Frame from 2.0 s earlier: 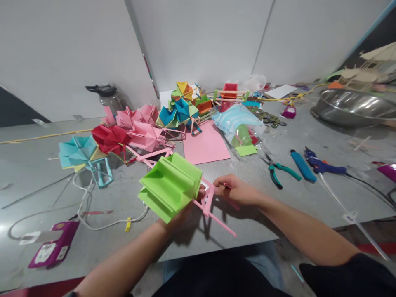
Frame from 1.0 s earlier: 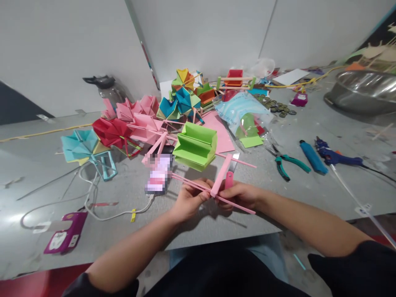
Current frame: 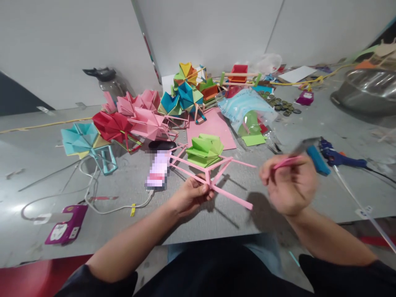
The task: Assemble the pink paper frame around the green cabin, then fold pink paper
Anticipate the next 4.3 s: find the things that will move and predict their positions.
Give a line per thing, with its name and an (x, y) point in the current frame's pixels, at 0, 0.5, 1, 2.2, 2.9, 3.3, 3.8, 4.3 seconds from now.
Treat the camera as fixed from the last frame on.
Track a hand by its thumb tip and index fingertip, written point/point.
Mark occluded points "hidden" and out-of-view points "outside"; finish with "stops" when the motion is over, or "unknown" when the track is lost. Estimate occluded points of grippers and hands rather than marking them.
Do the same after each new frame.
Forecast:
pink paper frame with green folded cabin: (204, 158) (208, 159) (200, 158) (205, 163) stops
pink-handled craft knife: (291, 161) (228, 187) (213, 184) (217, 190) (216, 192) (216, 191) (216, 189) (215, 189)
left hand: (210, 188)/(209, 187) (211, 192)/(210, 193) (201, 184)/(198, 191) (203, 195)/(200, 198) (205, 195)/(205, 196) (205, 196)/(202, 197) (203, 192)/(201, 193) (207, 189)/(204, 190)
right hand: (281, 168)/(277, 167) (229, 187)/(226, 194) (214, 186)/(213, 192) (218, 191)/(214, 193) (218, 194)/(212, 193) (217, 194)/(211, 194) (218, 190)/(214, 191) (215, 189)/(211, 190)

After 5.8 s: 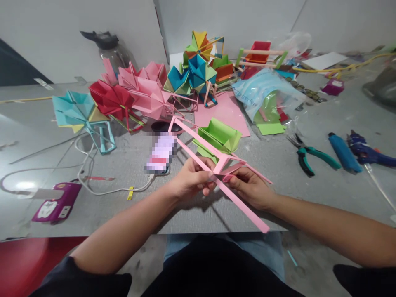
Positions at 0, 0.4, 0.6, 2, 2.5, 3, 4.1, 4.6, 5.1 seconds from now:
pink paper frame with green folded cabin: (216, 145) (215, 146) (210, 143) (195, 143) (191, 145) (203, 151) (196, 145) stops
pink-handled craft knife: (226, 178) (227, 181) hidden (270, 217) (287, 218) (289, 121) (288, 142) (230, 170) hidden
flat pink paper strip offcut: hidden hidden hidden (250, 201) (274, 224) (278, 123) (279, 112) stops
left hand: (220, 176)/(213, 178) (219, 178)/(213, 181) (212, 176)/(206, 181) (234, 189)/(215, 185) (227, 176)/(212, 178) (236, 184)/(219, 186) (229, 169)/(216, 175) (225, 167)/(215, 172) (232, 180)/(221, 185)

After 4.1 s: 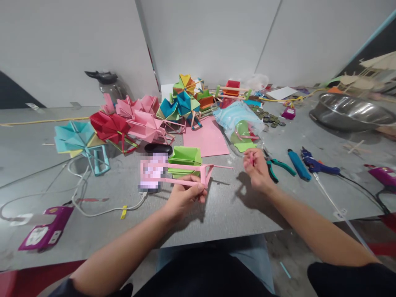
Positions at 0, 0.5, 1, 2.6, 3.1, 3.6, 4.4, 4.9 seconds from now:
pink paper frame with green folded cabin: (184, 166) (182, 163) (183, 165) (180, 179) (160, 185) (163, 174) (158, 172) (175, 153)
pink-handled craft knife: (254, 160) (211, 184) hidden (245, 172) (225, 172) (223, 175) (221, 179) (220, 187)
left hand: (208, 184)/(200, 189) (204, 183)/(199, 187) (210, 193)/(204, 198) unknown
right hand: (243, 162)/(243, 161) (214, 189)/(209, 194) unknown

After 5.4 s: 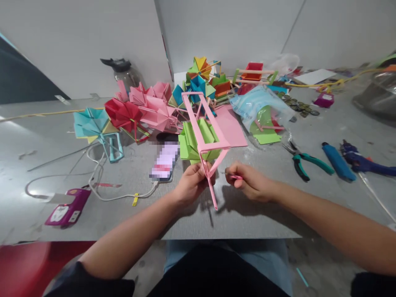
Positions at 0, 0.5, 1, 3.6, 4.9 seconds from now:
pink paper frame with green folded cabin: (200, 138) (208, 141) (209, 141) (206, 141) (209, 140)
pink-handled craft knife: (236, 177) (228, 175) (231, 178) (239, 183) (227, 180)
left hand: (213, 167)/(208, 178) (219, 166)/(212, 176) (220, 169)/(210, 179) (216, 173)/(216, 182) (220, 169)/(216, 180)
right hand: (231, 186)/(232, 183) (227, 177)/(228, 183) (228, 180)/(228, 183) (229, 183)/(229, 189) (224, 183)/(224, 188)

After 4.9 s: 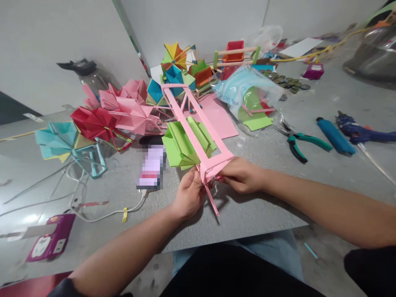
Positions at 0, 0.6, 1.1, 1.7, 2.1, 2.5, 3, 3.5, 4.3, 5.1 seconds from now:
pink paper frame with green folded cabin: (191, 139) (191, 139) (191, 140) (187, 143) (191, 141) (190, 142) (186, 137) (179, 140) (179, 145) (175, 144)
pink-handled craft knife: (220, 177) (219, 182) (224, 181) hidden hidden hidden (232, 186) (231, 181) hidden (290, 117)
left hand: (207, 170)/(205, 182) (207, 173)/(211, 178) (211, 176)/(211, 181) (211, 179)/(207, 189) (211, 182)/(208, 193) (204, 180)/(209, 187) (206, 176)/(203, 183) (206, 172)/(207, 175) (207, 173)/(210, 183) (197, 169)/(195, 185)
right hand: (216, 182)/(217, 187) (217, 184)/(214, 188) (220, 184)/(220, 190) (226, 185)/(223, 191) unknown

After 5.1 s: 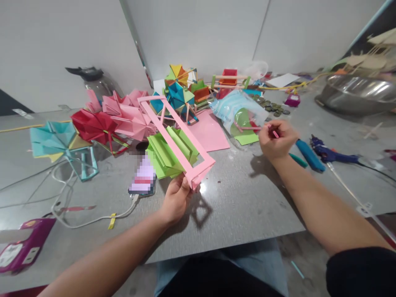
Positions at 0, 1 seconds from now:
pink paper frame with green folded cabin: (174, 149) (211, 163)
left hand: (193, 173)/(189, 189) (204, 199)/(197, 209)

